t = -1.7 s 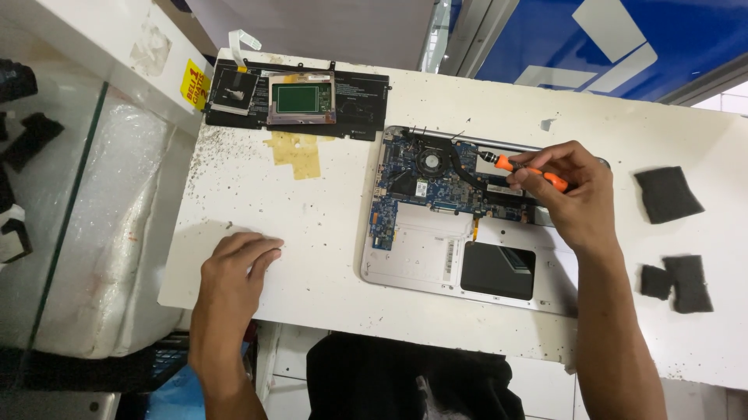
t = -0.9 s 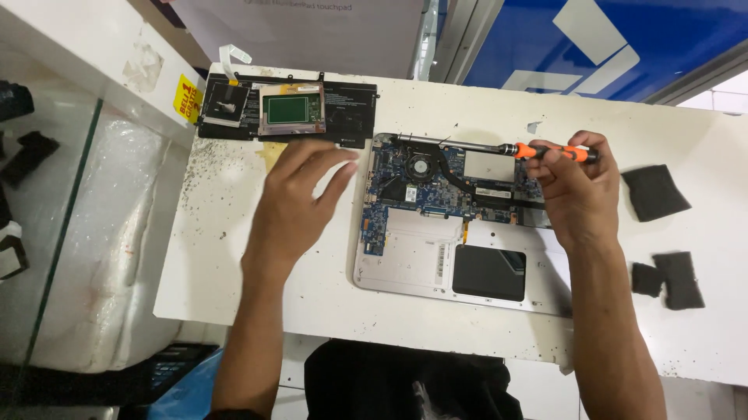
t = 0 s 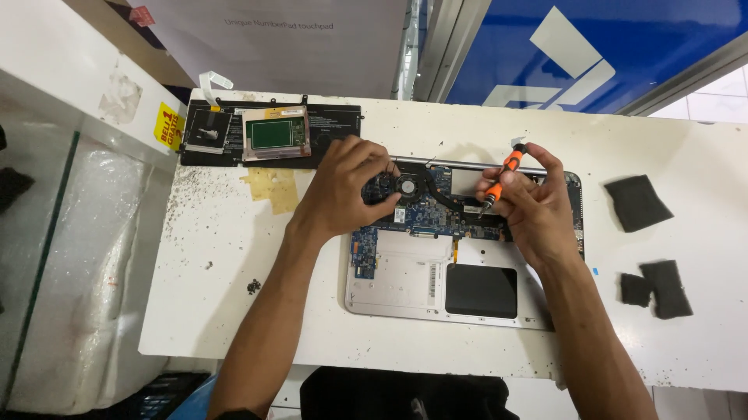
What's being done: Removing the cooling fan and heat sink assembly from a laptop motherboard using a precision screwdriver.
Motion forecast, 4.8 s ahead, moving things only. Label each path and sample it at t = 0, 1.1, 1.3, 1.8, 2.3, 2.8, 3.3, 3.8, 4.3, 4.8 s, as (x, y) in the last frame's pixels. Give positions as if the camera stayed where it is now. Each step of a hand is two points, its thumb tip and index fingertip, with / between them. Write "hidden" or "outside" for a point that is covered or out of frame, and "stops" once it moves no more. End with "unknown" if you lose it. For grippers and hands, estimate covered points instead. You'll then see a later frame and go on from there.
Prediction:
orange and black precision screwdriver: (503, 180) (431, 147) (415, 146) (410, 148) (401, 154) (398, 154) (395, 158) (385, 159) (385, 162) (384, 170)
left hand: (402, 196)/(392, 176) (379, 167)/(380, 166) (372, 163)/(376, 163) (375, 162)/(375, 164) (376, 159)/(373, 168) (377, 160)/(376, 166) (375, 160)/(374, 166) (372, 161)/(371, 167) stops
right hand: (505, 174)/(528, 147) (418, 152)/(477, 113) (399, 155)/(450, 115) (396, 156)/(437, 118) (387, 165)/(411, 132) (389, 166)/(408, 131) (395, 163)/(410, 136) (373, 152)/(391, 145) (378, 171)/(388, 145) (386, 162)/(404, 150)

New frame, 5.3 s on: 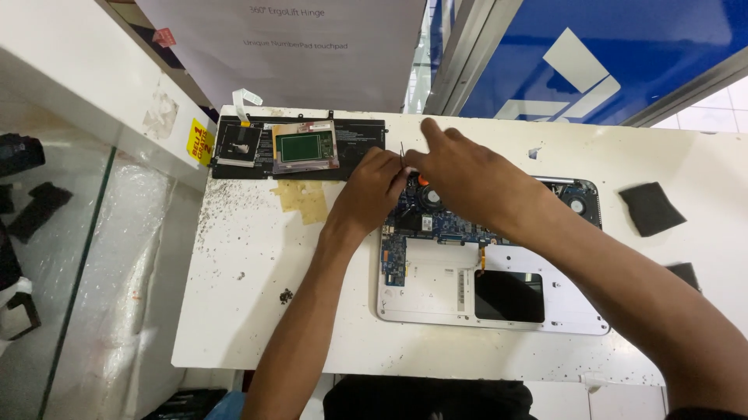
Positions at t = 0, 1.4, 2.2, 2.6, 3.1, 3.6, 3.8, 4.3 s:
right hand: (448, 176)/(419, 164) (417, 166)/(417, 145) (417, 172)/(420, 136) (417, 176)/(404, 138) (425, 168)/(419, 138) (427, 169)/(419, 140) (432, 180)/(411, 151) (426, 184)/(405, 147)

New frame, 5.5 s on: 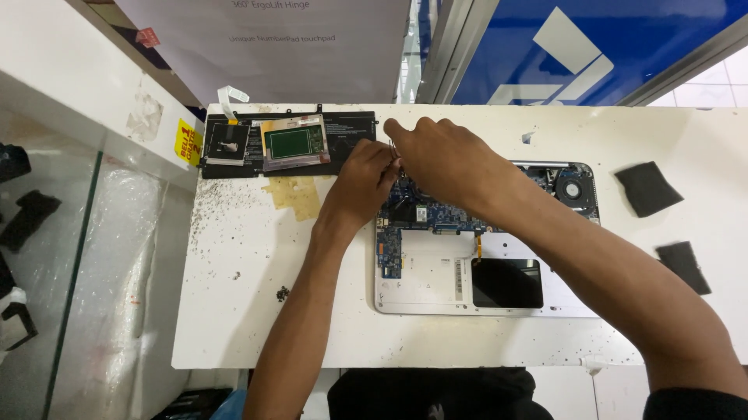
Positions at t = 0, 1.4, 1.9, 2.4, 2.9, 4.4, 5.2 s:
left hand: (401, 167)/(395, 171) (384, 172)/(402, 179) stops
right hand: (419, 165)/(399, 137) (418, 156)/(409, 126) (421, 156)/(410, 124) (423, 170)/(400, 142) (419, 176)/(398, 141) (414, 167)/(395, 128) (412, 171)/(405, 140)

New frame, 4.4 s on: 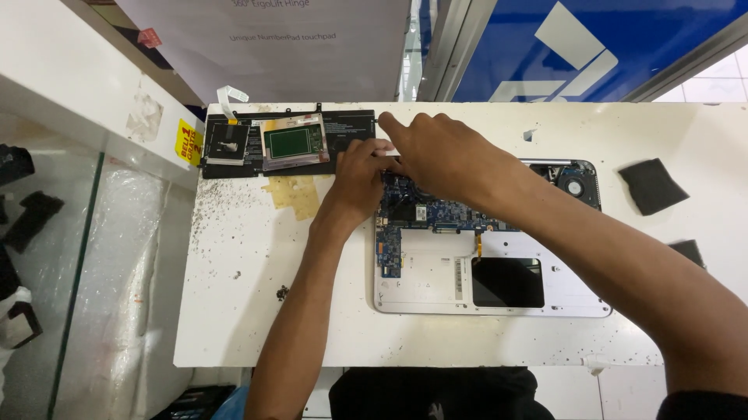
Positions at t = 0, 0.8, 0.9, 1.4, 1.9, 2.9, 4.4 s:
right hand: (410, 165)/(391, 126) (409, 169)/(401, 138) (417, 162)/(410, 137) (414, 161)/(404, 132) (423, 164)/(408, 133) (417, 167)/(401, 137) (416, 157)/(424, 150)

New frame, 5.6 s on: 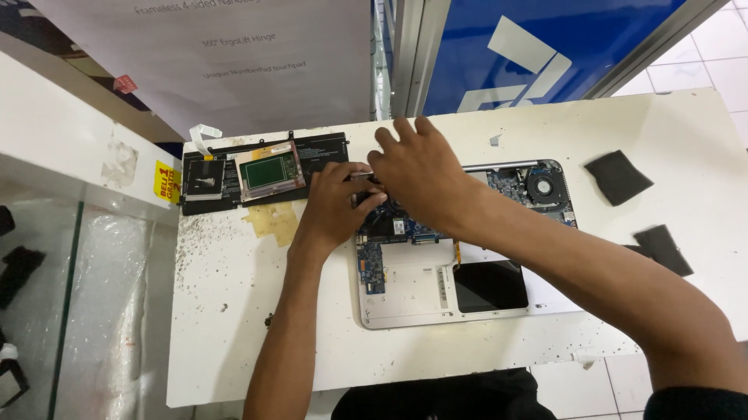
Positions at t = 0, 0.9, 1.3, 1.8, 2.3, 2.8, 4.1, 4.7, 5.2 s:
orange and black precision screwdriver: hidden (432, 183) (441, 212) (452, 279) (468, 292) (494, 285) (542, 277) (547, 281) (549, 282)
left hand: (382, 196)/(375, 195) (390, 202)/(386, 194) (374, 233)/(370, 214) (257, 338)/(249, 328) (262, 336)/(253, 320) (267, 352)/(245, 325) (286, 303)/(279, 285) (391, 222)/(387, 212) (392, 215)/(400, 190)
right hand: (405, 179)/(385, 162) (435, 193)/(431, 177) (438, 220)/(442, 204) (452, 282)/(450, 275) (475, 290)/(470, 286) (505, 284)/(497, 282) (555, 281)/(546, 280) (561, 288)/(552, 284) (563, 287)/(551, 288)

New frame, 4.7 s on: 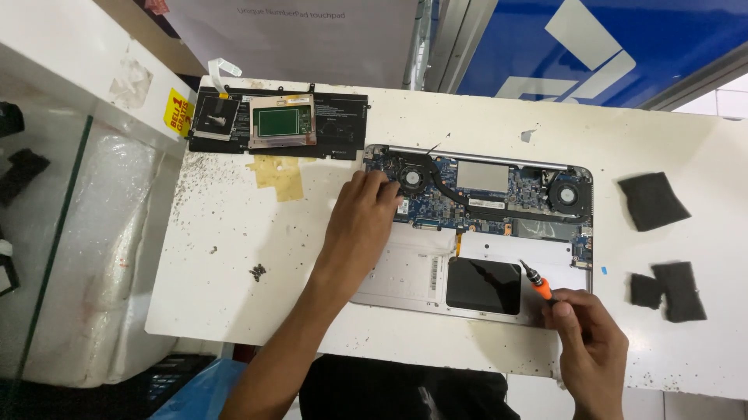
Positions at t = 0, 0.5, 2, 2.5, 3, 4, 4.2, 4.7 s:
orange and black precision screwdriver: (546, 294) (548, 296) (542, 304) (542, 295) (563, 254) (484, 187) (480, 188) (478, 188)
left hand: (397, 199)/(395, 187) (400, 191)/(413, 167) (406, 190)/(437, 162) (413, 193)/(427, 165) (422, 196)/(423, 166) (428, 194)/(428, 170) stops
right hand: (560, 304)/(551, 298) (562, 304)/(549, 302) (551, 307)/(540, 302) (545, 302)/(542, 295) (551, 263)/(565, 248) (462, 192)/(478, 178) (457, 191)/(469, 181) (456, 191)/(466, 180)

